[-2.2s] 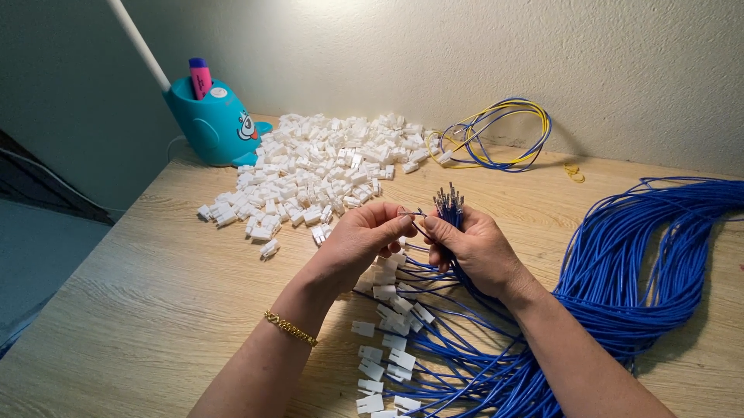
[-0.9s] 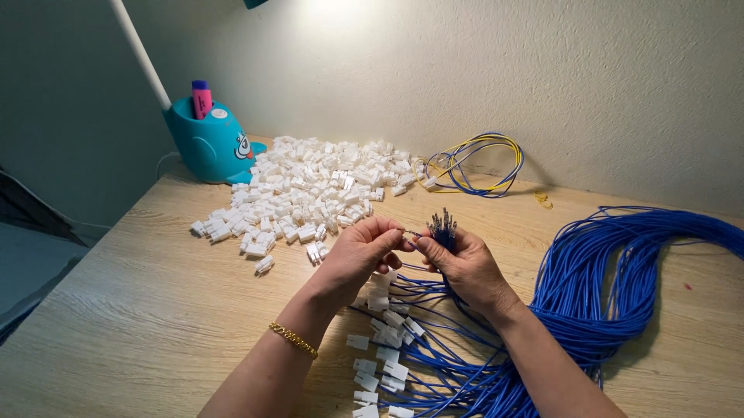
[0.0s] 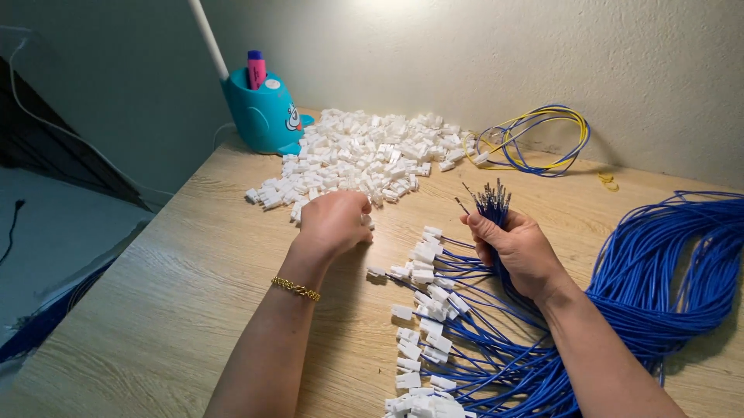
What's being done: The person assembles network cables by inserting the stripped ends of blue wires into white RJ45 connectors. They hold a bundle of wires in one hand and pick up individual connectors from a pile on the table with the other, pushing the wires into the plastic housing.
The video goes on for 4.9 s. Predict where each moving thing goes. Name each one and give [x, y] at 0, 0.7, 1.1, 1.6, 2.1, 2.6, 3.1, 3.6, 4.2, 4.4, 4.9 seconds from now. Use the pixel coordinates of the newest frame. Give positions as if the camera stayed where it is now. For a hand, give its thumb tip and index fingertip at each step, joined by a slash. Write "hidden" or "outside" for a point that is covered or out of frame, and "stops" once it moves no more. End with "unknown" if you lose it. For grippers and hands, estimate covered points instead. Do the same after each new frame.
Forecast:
bundle of blue wires: [494, 214] [493, 212] [495, 213] [495, 214] [493, 213] [491, 217] [490, 217] [483, 221] [496, 208] [522, 200] [521, 202]
white plastic connector: [366, 219] [389, 215] [433, 213] [441, 214] [441, 215] [438, 216] [440, 219] [450, 224] [456, 201] [483, 185] [484, 190]
left hand: [370, 237]/[367, 212] [411, 223]/[401, 216] [438, 218]/[435, 205] [435, 217]/[444, 204] [433, 217]/[440, 204] [434, 219]/[441, 204] [435, 223]/[442, 207] [446, 226]/[452, 212] [440, 225]/[434, 198] [429, 282]/[422, 239] [416, 266]/[417, 257]
right hand: [466, 209]/[474, 230] [467, 215]/[472, 225] [466, 222]/[471, 229] [464, 222]/[469, 228] [462, 225]/[468, 230] [460, 229]/[463, 227] [461, 228]/[466, 227] [455, 231]/[460, 230] [474, 208]/[477, 222] [497, 195]/[499, 205] [497, 199]/[499, 211]

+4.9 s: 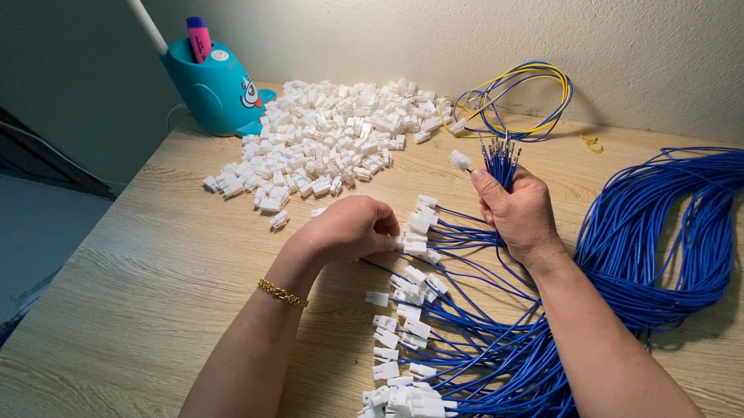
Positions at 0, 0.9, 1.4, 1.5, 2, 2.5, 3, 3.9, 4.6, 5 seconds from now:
bundle of blue wires: [501, 171] [493, 173] [491, 174] [492, 173] [469, 184] [477, 182] [462, 191] [457, 198] stops
white plastic connector: [460, 160] [452, 167] [450, 168] [451, 167] [431, 188] [435, 185] [413, 195] hidden hidden hidden
white plastic connector: [319, 212] [319, 212] [319, 212] [319, 212] [319, 212] [319, 212] [319, 212] hidden hidden [376, 204]
left hand: [392, 247]/[394, 237] [393, 222]/[395, 215] [379, 234]/[382, 229] [366, 238]/[371, 229] [371, 284]/[372, 272] [452, 235]/[444, 196] [386, 250]/[394, 229] [412, 270]/[411, 270] [414, 211]/[413, 215] [379, 216]/[386, 187]
right hand: [475, 170]/[478, 182] [467, 175]/[471, 185] [466, 175]/[469, 186] [465, 176]/[470, 185] [446, 194]/[453, 201] [456, 191]/[459, 204] [436, 201]/[439, 202] [429, 209]/[438, 213] [427, 213]/[434, 222] [432, 205]/[444, 223]

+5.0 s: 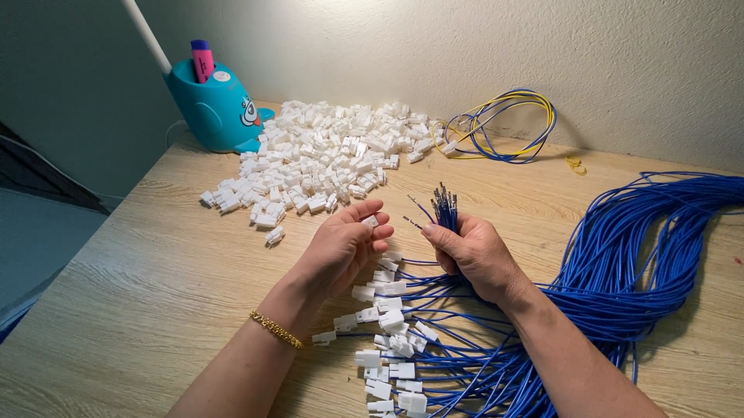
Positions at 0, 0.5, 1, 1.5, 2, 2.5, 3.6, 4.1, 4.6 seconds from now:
bundle of blue wires: [446, 216] [447, 218] [447, 218] [445, 223] [443, 223] [442, 223] [440, 221] [429, 231] [432, 234]
white plastic connector: [370, 222] [391, 221] [395, 224] [400, 229] [400, 231] [405, 233] hidden hidden hidden
left hand: [373, 234]/[380, 206] [388, 225]/[396, 209] [382, 224]/[399, 208] [387, 226]/[397, 215] [390, 228]/[398, 218] [396, 229]/[404, 220] [295, 237]/[295, 234] [403, 226]/[413, 215] [379, 246]/[386, 232]
right hand: [424, 224]/[436, 242] [422, 230]/[430, 235] [421, 233]/[429, 236] [420, 237]/[427, 237] [421, 236]/[427, 237] [419, 236]/[424, 238] [421, 226]/[431, 245] [409, 242]/[420, 255] [401, 254]/[405, 243]

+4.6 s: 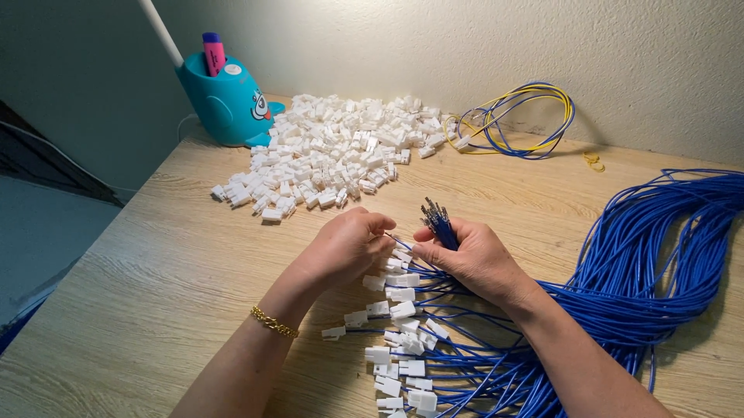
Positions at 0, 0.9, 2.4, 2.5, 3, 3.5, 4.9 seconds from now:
bundle of blue wires: [443, 230] [457, 220] stops
white plastic connector: hidden [387, 213] [397, 223] [397, 224] [409, 230] [412, 228] hidden
left hand: [389, 242]/[395, 228] [380, 199]/[389, 195] [394, 224]/[398, 213] [394, 224]/[399, 213] [402, 227]/[408, 219] [408, 224]/[411, 216] [403, 223]/[404, 226]
right hand: [411, 250]/[416, 239] [425, 229]/[431, 230] [427, 235]/[428, 232] [424, 235]/[427, 232] [424, 239]/[427, 236] [426, 236]/[429, 232] [434, 232]/[438, 240]

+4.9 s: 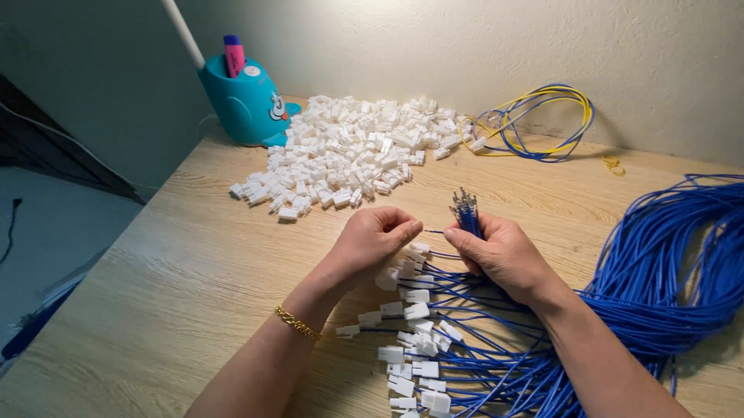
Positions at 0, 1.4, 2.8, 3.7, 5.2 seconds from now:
bundle of blue wires: [467, 221] [468, 220] [472, 220] [470, 224] [456, 232]
white plastic connector: hidden [412, 214] [421, 220] [430, 233] hidden
left hand: [417, 224]/[418, 227] [404, 209]/[409, 198] [415, 220]/[422, 207] [428, 230]/[432, 220] [439, 220]/[439, 213]
right hand: [448, 233]/[452, 241] [447, 229]/[451, 242] [446, 232]/[453, 236] [442, 234]/[448, 238] [430, 242]/[441, 258]

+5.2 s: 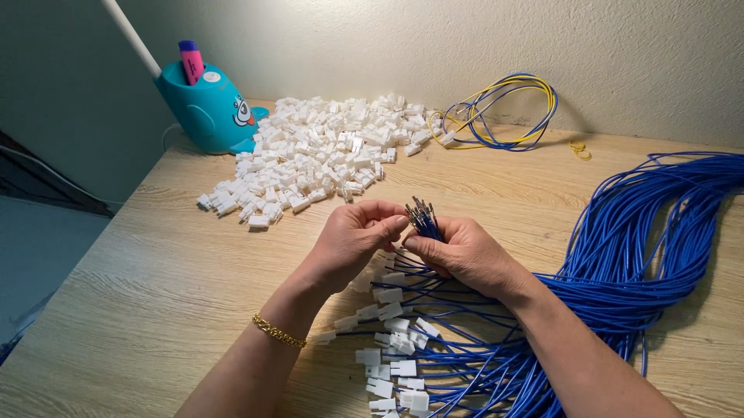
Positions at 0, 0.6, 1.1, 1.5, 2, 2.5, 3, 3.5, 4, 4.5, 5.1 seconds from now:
bundle of blue wires: [428, 229] [445, 210] [446, 209] [441, 215] [444, 212] [444, 213] [444, 214] [441, 216] [442, 216] [459, 201] [434, 223]
white plastic connector: hidden hidden [389, 217] [391, 220] [394, 223] [388, 217] [400, 224] [399, 222] [407, 225] [399, 257] hidden
left hand: [409, 218]/[410, 210] [391, 216]/[396, 209] [384, 217]/[391, 204] [401, 224]/[402, 214] [389, 215]/[398, 210] [380, 219]/[390, 203] [393, 223]/[398, 210] [393, 220]/[395, 208] [402, 225]/[406, 210] [397, 254]/[408, 248] [405, 333]/[408, 327]
right hand: [403, 240]/[415, 255] [422, 218]/[427, 226] [422, 216]/[437, 242] [415, 223]/[436, 248] [418, 224]/[422, 230] [419, 225]/[426, 236] [420, 226]/[424, 225] [417, 229]/[420, 228] [416, 229]/[421, 229] [432, 201]/[436, 219] [414, 228]/[424, 247]

